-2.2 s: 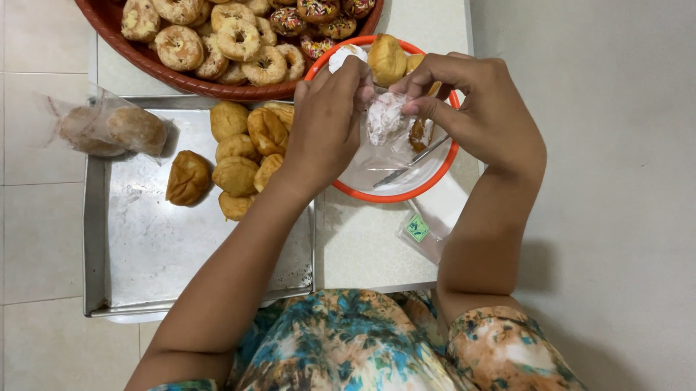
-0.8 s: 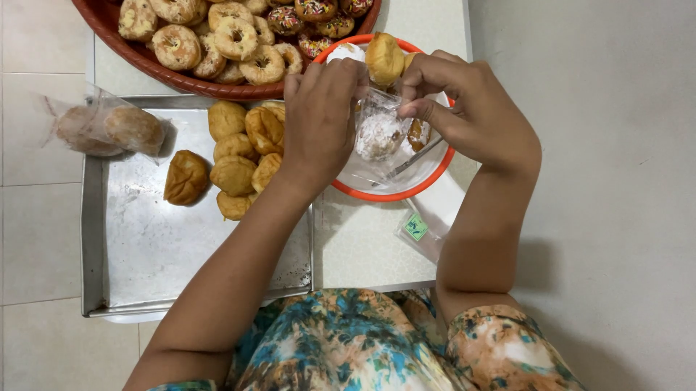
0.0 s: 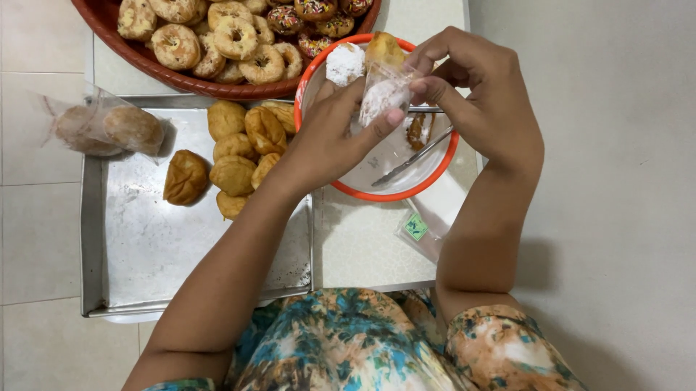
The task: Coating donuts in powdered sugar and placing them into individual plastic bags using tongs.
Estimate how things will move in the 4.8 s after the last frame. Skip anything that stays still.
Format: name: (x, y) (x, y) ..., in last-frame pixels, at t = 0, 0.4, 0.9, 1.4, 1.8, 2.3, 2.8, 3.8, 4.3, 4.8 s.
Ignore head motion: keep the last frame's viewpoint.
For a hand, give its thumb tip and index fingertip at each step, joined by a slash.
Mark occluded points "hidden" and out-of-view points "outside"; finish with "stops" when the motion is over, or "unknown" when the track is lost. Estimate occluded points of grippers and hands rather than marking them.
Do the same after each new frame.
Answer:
powdered donut in a clear plastic bag: (384, 98) (377, 85) (376, 86) (378, 85) (382, 81) (384, 92) (386, 98) (380, 97) (367, 93) (372, 94)
left hand: (397, 114)/(388, 85) (391, 100)/(381, 77) (393, 103)/(373, 70) (393, 102)/(373, 75) (356, 74)/(361, 79) (357, 74)/(359, 85) (364, 77)/(361, 91) (355, 77)/(354, 89) (339, 68)/(343, 80) (342, 71)/(344, 85)
right hand: (412, 78)/(422, 80) (397, 82)/(406, 79) (390, 66)/(402, 72) (401, 59)/(410, 73) (409, 53)/(414, 64) (406, 55)/(414, 70) (405, 59)/(412, 72) (399, 62)/(412, 72) (382, 79)/(401, 80) (391, 75)/(395, 72)

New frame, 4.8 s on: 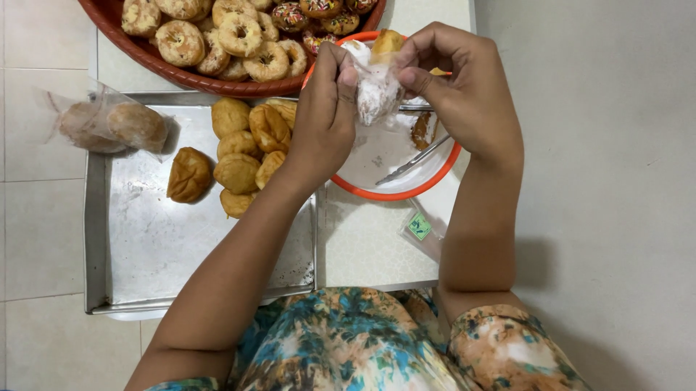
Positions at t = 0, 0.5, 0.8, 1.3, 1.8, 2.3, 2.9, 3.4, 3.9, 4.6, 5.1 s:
powdered donut in a clear plastic bag: (378, 91) (373, 94) (375, 100) (387, 90) (388, 88) (385, 86) (384, 84) (391, 103) (391, 99) (390, 95) (387, 92)
left hand: (350, 68)/(350, 82) (345, 66)/(347, 82) (351, 72)/(352, 84) (385, 88)/(366, 64) (407, 113)/(382, 82) (405, 109)/(384, 79) (397, 100)/(391, 73) (413, 125)/(386, 88) (411, 119)/(390, 93) (406, 109)/(395, 90) (403, 107)/(396, 85)
right hand: (398, 73)/(402, 70) (411, 80)/(386, 72) (424, 94)/(383, 90) (425, 75)/(400, 73) (420, 69)/(419, 65) (405, 70)/(418, 77) (411, 65)/(419, 73) (397, 71)/(410, 32) (414, 93)/(426, 31) (416, 56)/(454, 13) (422, 43)/(453, 14)

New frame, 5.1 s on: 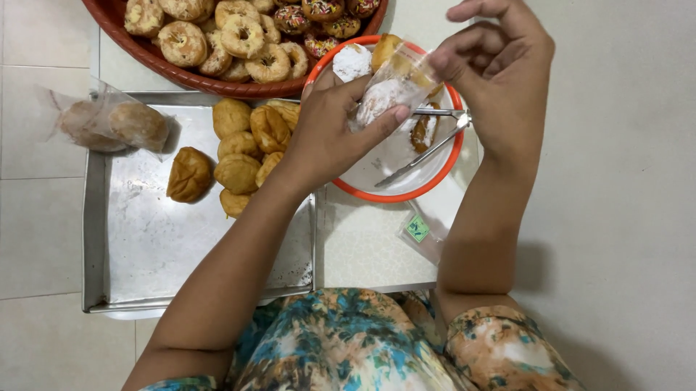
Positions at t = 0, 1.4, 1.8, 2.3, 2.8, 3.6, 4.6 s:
powdered donut in a clear plastic bag: (389, 96) (392, 101) (389, 99) (393, 104) (395, 103) (393, 112) (272, 73)
left hand: (404, 111)/(397, 89) (406, 119)/(378, 96) (405, 116)/(384, 83) (409, 121)/(394, 96) (401, 110)/(407, 105) (381, 83)/(375, 93) (237, 63)/(239, 61)
right hand: (424, 49)/(455, 21) (429, 49)/outside (437, 47)/outside (410, 90)/(447, 18) (435, 60)/(459, 20) (413, 87)/(421, 89) (469, 42)/(477, 21)

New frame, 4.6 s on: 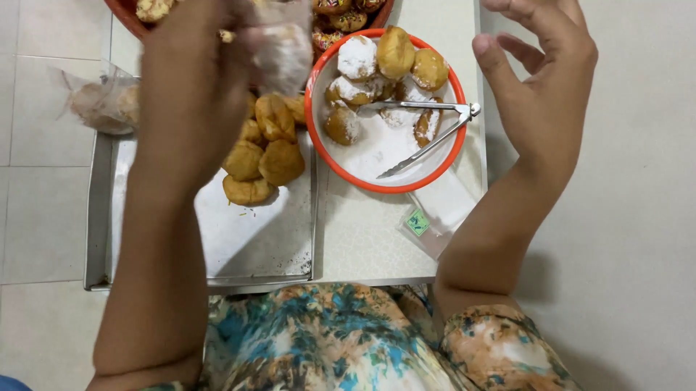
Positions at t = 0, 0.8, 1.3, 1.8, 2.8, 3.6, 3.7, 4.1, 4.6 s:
powdered donut in a clear plastic bag: (281, 54) (161, 90) (171, 88) (187, 95) stops
stack of clear plastic bags: (446, 199) (446, 199) (446, 199) (446, 199) (446, 199) (446, 199) (447, 195) (447, 192) (415, 213)
left hand: (246, 43)/(248, 39) (124, 96)/(125, 104) (134, 102)/(132, 106) (276, 90)/(263, 111) (351, 114)/(363, 102) (346, 111)/(356, 104) (344, 111)/(354, 105) (345, 113)/(356, 107) (347, 114)/(356, 110)
right hand: (476, 27)/(485, 8) (471, 34)/(486, 9) (471, 37)/(486, 11) (451, 79)/(434, 64) (465, 161)/(459, 158) (453, 176)/(462, 165) (440, 200)/(459, 169) (463, 177)/(460, 183) (439, 232)/(465, 203)

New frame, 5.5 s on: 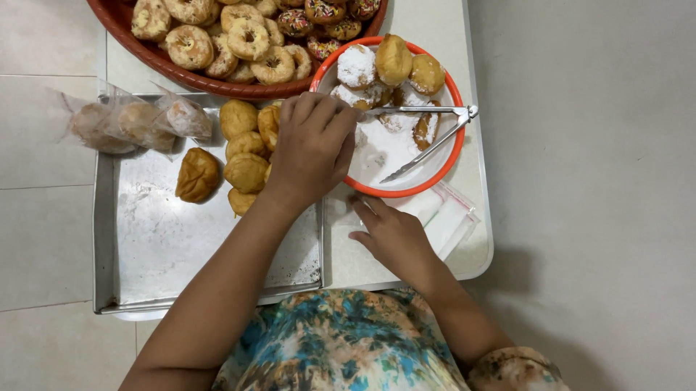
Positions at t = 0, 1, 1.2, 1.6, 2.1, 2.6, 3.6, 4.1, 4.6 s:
single empty clear plastic bag: hidden (399, 100) (397, 110) (395, 125) (401, 126) (406, 126) (402, 125) (407, 125) (404, 119)
left hand: (348, 123)/(357, 121) (401, 108)/(415, 73) (373, 107)/(386, 94) (387, 121)/(370, 130) (386, 120)/(370, 127) (386, 122)/(372, 127) (392, 132)/(372, 136) (393, 130)/(372, 135) (386, 122)/(369, 126)
right hand: (354, 233)/(351, 203) (415, 106)/(386, 106) (412, 117)/(398, 106) (419, 121)/(416, 122) (425, 116)/(423, 118) (426, 127)/(430, 126) (419, 131)/(402, 126) (414, 141)/(401, 130) (426, 120)/(404, 120)

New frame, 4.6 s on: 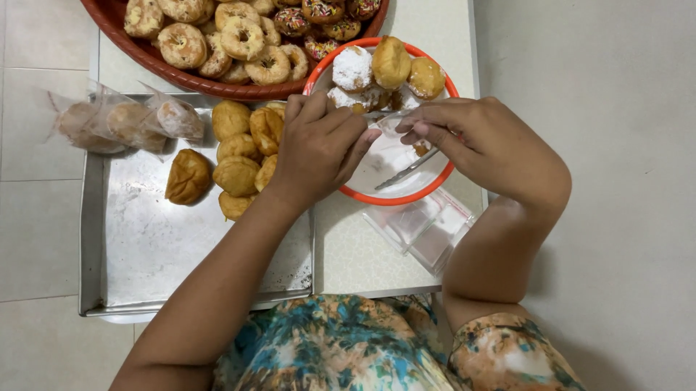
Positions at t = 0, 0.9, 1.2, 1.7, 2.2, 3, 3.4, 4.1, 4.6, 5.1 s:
single empty clear plastic bag: (396, 126) (398, 125) (396, 124) (391, 112) (387, 129) (391, 122) (390, 127) (389, 125) (383, 114) (384, 113)
left hand: (377, 129)/(360, 132) (378, 129)/(361, 133) (377, 128)/(355, 139) (383, 132)/(350, 137) (394, 146)/(366, 135) (377, 134)/(362, 145) (379, 137)/(362, 146) (378, 137)/(362, 146) (375, 135)/(364, 137) (370, 133)/(358, 137)
right hand: (418, 128)/(397, 127) (419, 132)/(406, 141) (418, 134)/(395, 128) (417, 104)/(416, 136) (387, 131)/(380, 150) (394, 141)/(393, 144) (396, 146)/(397, 151) (397, 145)/(397, 149) (424, 199)/(395, 156) (431, 119)/(418, 109)

